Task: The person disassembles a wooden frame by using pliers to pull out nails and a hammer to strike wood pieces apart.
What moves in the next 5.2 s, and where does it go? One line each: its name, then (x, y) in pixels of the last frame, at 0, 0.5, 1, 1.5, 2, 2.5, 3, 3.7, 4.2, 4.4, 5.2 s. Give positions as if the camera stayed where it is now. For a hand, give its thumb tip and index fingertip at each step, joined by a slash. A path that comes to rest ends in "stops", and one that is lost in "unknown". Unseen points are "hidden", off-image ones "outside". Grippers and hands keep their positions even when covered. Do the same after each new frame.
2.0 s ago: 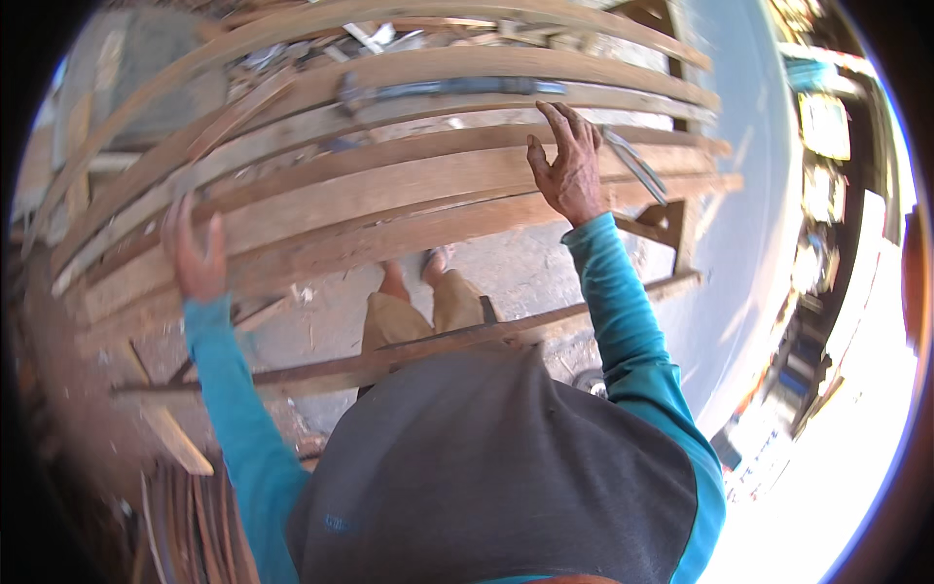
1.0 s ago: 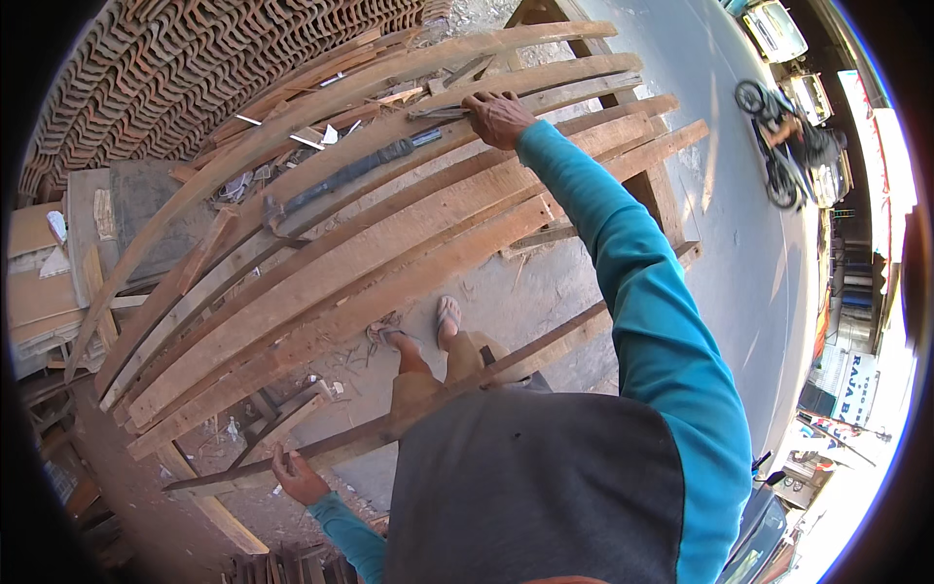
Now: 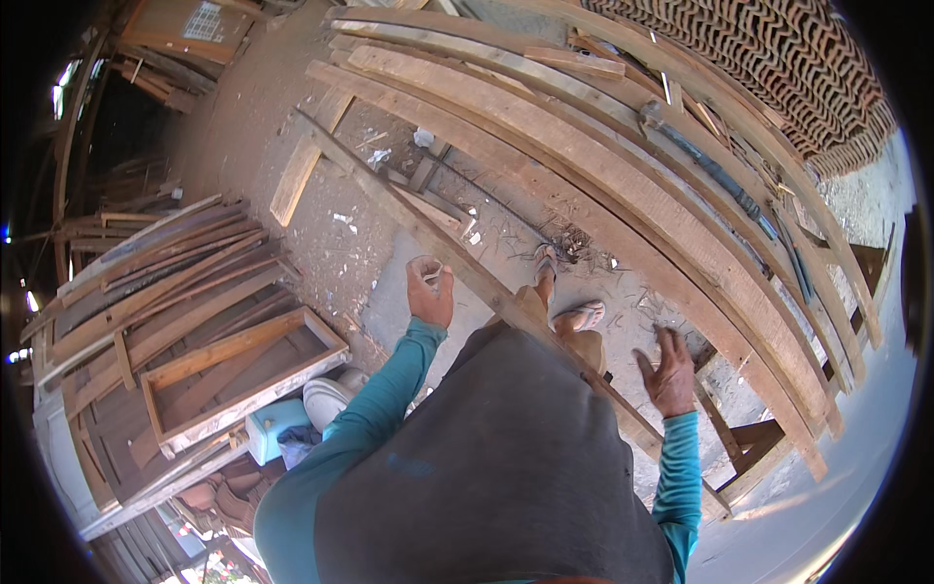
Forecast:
long dark brown plank: (489, 289) (491, 284) (477, 228) (574, 328) (596, 293) (598, 302) (572, 258) (574, 242) stops
wide light tan plank: (613, 172) (613, 172) (613, 172) (613, 172) (613, 172) (613, 172) (608, 184) (611, 209) (583, 296) (597, 301) (556, 260)
left hand: (447, 271)/(435, 258) (439, 256)/(473, 256) (495, 240)/(504, 247) (459, 224)/(487, 232) (476, 193)/(498, 205) (479, 201)/(500, 211) (526, 223)/(537, 234) (555, 251)/(538, 237) (472, 233)/(489, 192) (497, 254)/(513, 212) (517, 261)/(533, 227)
right hand: (639, 355)/(657, 325) (604, 401)/(619, 383) (604, 401)/(610, 403) (664, 421)/(660, 399) (695, 386)/(685, 360) (684, 371)/(660, 390) (674, 261)/(703, 221) (660, 310)/(697, 279) (616, 349)/(642, 314) (634, 354)/(665, 327) (664, 359)/(680, 324)

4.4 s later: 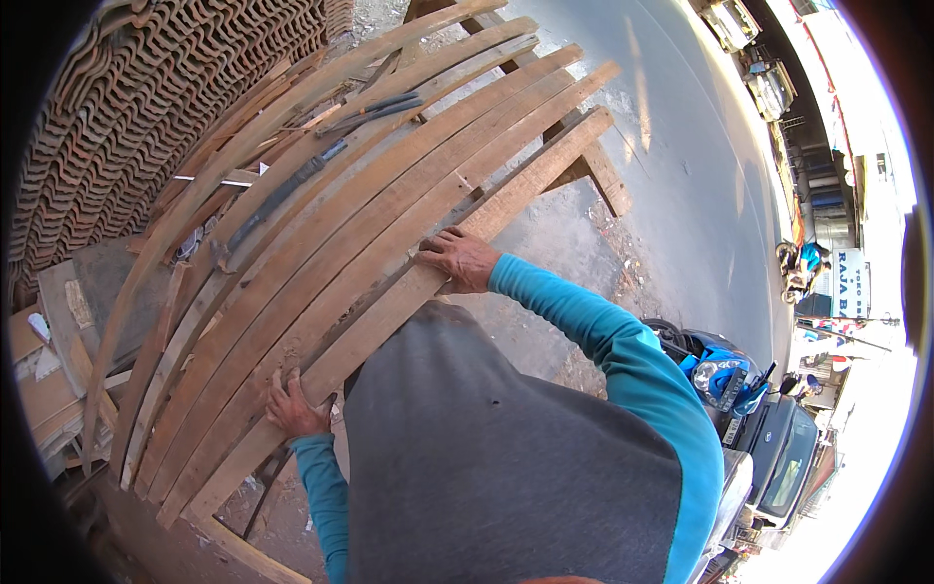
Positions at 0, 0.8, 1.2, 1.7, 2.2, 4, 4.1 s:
long dark brown plank: (326, 327) (326, 327) (326, 327) (326, 327) (326, 327) (326, 344) (329, 348)
wide light tan plank: (387, 314) (339, 348) (342, 331) (362, 327) (319, 242) (279, 266) (279, 266)
long reddish-brown plank: (372, 264) (372, 264) (372, 264) (372, 264) (372, 264) (317, 300) (314, 303)
left hand: (325, 398)/(290, 376) (333, 384)/(304, 364) (323, 376)/(294, 360) (319, 405)/(291, 376) (268, 352)/(237, 326) (272, 390)/(276, 378) (273, 392)/(278, 379)
right hand: (438, 292)/(418, 258) (449, 263)/(418, 243) (439, 262)/(415, 233) (444, 272)/(411, 248) (390, 219)/(368, 189) (417, 227)/(403, 195) (416, 229)/(403, 195)

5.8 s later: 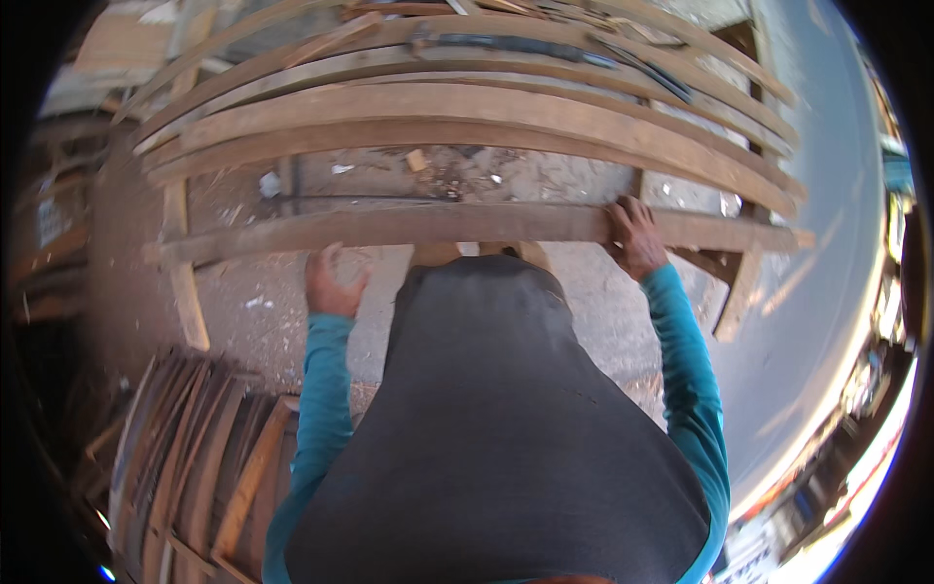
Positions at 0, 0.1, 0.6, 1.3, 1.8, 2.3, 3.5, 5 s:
wide light tan plank: (474, 104) (474, 104) (474, 104) (474, 104) (509, 120) (477, 147) (489, 253) (468, 228)
long reddish-brown plank: (467, 223) (457, 222) (431, 224) (470, 247) (528, 245) (528, 245) hidden hidden
left hand: (366, 272)/(337, 242) (384, 265)/(364, 208) (377, 240)/(373, 209) (367, 249)/(360, 200) (353, 175)/(344, 128) (395, 162)/(398, 115) (334, 259)/(334, 223) (365, 124)/(386, 140)
right hand: (607, 244)/(608, 208) (613, 248)/(611, 209) (612, 248)/(615, 220) (590, 231)/(595, 189) (596, 157)/(603, 117) (616, 204)/(625, 158) (562, 264)/(563, 233) (613, 162)/(621, 125)

